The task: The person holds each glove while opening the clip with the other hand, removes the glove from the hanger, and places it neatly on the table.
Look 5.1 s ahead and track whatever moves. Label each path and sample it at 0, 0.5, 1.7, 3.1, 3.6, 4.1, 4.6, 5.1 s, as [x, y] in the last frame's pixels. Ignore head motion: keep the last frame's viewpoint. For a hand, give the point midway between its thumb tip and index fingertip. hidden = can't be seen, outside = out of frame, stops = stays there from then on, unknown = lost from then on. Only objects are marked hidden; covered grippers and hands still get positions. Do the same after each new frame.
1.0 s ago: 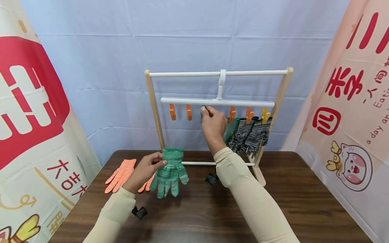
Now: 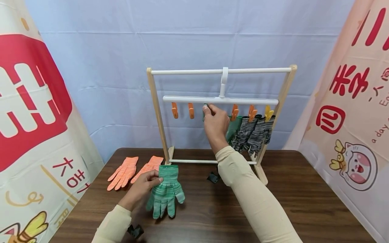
green striped glove: [166, 191] [162, 197] [156, 208] [169, 221] stops
left hand: [165, 180] [163, 186] [153, 196] [151, 191] [165, 184] [176, 178] [186, 165] [195, 161]
right hand: [210, 105] [210, 105] [210, 105] [207, 105] [207, 106] [213, 105] [222, 104] [235, 105]

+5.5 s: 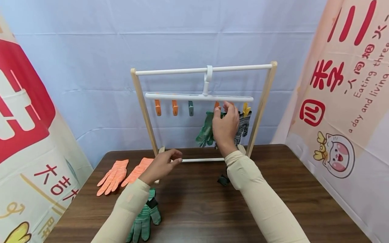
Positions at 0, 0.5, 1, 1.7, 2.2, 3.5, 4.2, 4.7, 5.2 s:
green glove: [207, 130] [207, 130] [207, 130] [207, 130] [207, 127] [207, 132] [204, 136] [199, 140] [191, 144]
left hand: [187, 157] [192, 151] [198, 142] [202, 133] [206, 125] [212, 123] [210, 124] [202, 130] [194, 133]

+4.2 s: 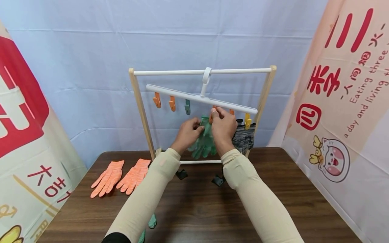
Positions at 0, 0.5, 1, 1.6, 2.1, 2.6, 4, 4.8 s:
green glove: [203, 139] [198, 143] [190, 147] [182, 150] [176, 151] [172, 154] [154, 162] [142, 172]
left hand: [208, 126] [200, 132] [192, 135] [184, 137] [178, 139] [173, 141] [153, 150] [142, 158]

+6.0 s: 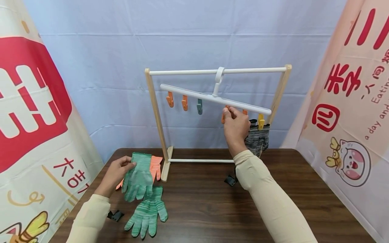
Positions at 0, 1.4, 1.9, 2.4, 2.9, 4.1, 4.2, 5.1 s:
green glove: [139, 177] [126, 187] [122, 194] [122, 200] [124, 204] [121, 207] stops
left hand: [141, 162] [129, 170] [125, 176] [126, 183] [129, 187] [123, 179] [126, 176] [177, 168]

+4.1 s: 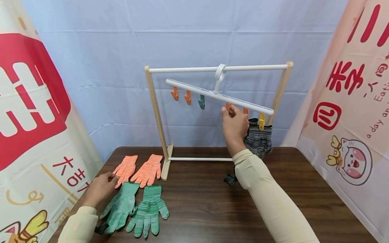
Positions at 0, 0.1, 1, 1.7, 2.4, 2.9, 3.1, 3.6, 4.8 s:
left hand: [123, 178] [126, 175] [177, 166] [197, 158] [208, 156] [211, 154] [214, 151] [217, 149] [222, 143]
right hand: [229, 105] [230, 105] [236, 107] [247, 109] [250, 112] [250, 110] [249, 110] [247, 110] [244, 111]

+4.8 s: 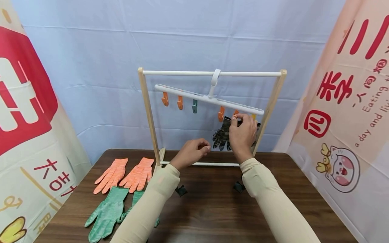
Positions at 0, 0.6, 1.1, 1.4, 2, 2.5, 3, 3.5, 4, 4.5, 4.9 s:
grey-black striped glove: [223, 135] [223, 135] [223, 135] [224, 140] [223, 143] [221, 146] [219, 150] [215, 152] [212, 155] [202, 167] [196, 179]
left hand: [215, 148] [216, 137] [223, 131] [226, 130] [226, 132] [226, 133] [221, 135] [218, 136] [213, 139] [203, 150] [196, 161]

